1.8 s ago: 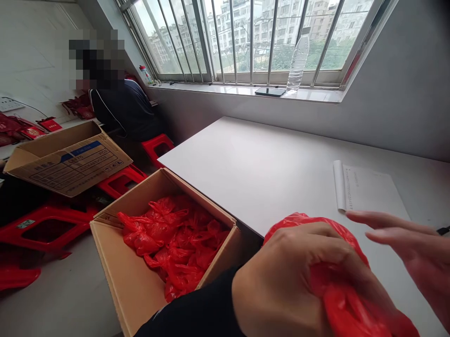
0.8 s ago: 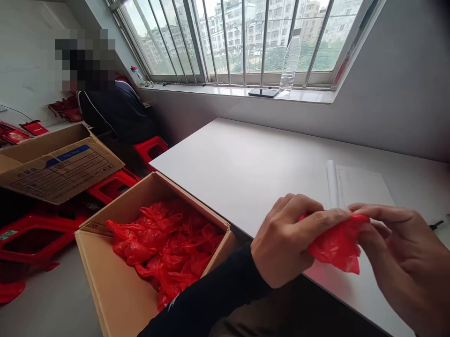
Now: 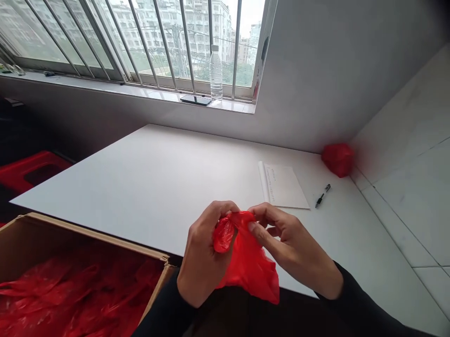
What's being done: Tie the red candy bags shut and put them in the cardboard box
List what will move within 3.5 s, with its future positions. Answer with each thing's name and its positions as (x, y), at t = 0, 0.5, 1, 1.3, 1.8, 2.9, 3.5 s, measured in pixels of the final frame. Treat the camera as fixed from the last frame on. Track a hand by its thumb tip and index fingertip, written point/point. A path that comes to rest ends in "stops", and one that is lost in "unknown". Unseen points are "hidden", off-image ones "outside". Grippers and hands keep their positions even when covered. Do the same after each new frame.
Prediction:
red plastic candy bag: (246, 257) (243, 270) (250, 273) (238, 272) (249, 267) (250, 271) (250, 272)
left hand: (229, 226)/(240, 219) (236, 238)/(233, 230) (237, 253)/(246, 240) (227, 231)/(231, 228) (237, 231)/(244, 214) (252, 230)/(254, 220) (244, 236)/(255, 221)
right hand: (249, 223)/(243, 227) (249, 243)/(243, 226) (262, 243)/(259, 224) (242, 227)/(230, 227) (255, 222)/(252, 209) (253, 219)/(253, 224) (271, 217)/(269, 221)

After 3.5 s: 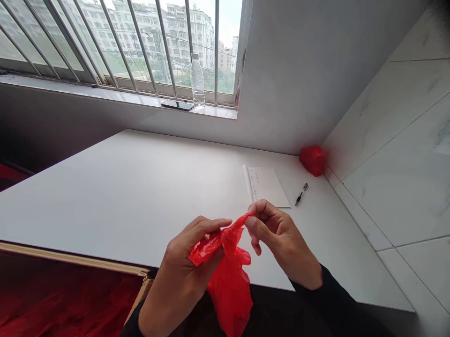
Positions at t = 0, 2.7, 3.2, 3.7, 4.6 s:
red plastic candy bag: (313, 160) (303, 149) (314, 148) (260, 192) (254, 244)
right hand: (247, 220)/(247, 224) (304, 156)/(309, 154) (313, 145)/(315, 140) (279, 209)/(269, 192) (262, 237)/(264, 238)

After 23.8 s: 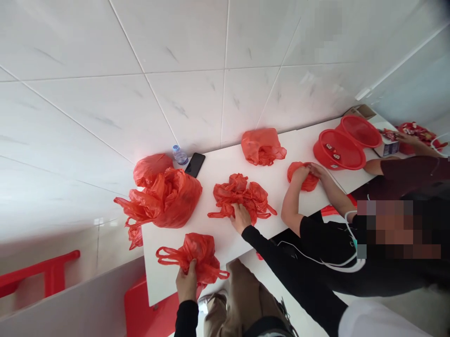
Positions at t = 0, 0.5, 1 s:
right hand: (225, 213)/(227, 205) (239, 210)/(241, 203) (245, 210)/(247, 204)

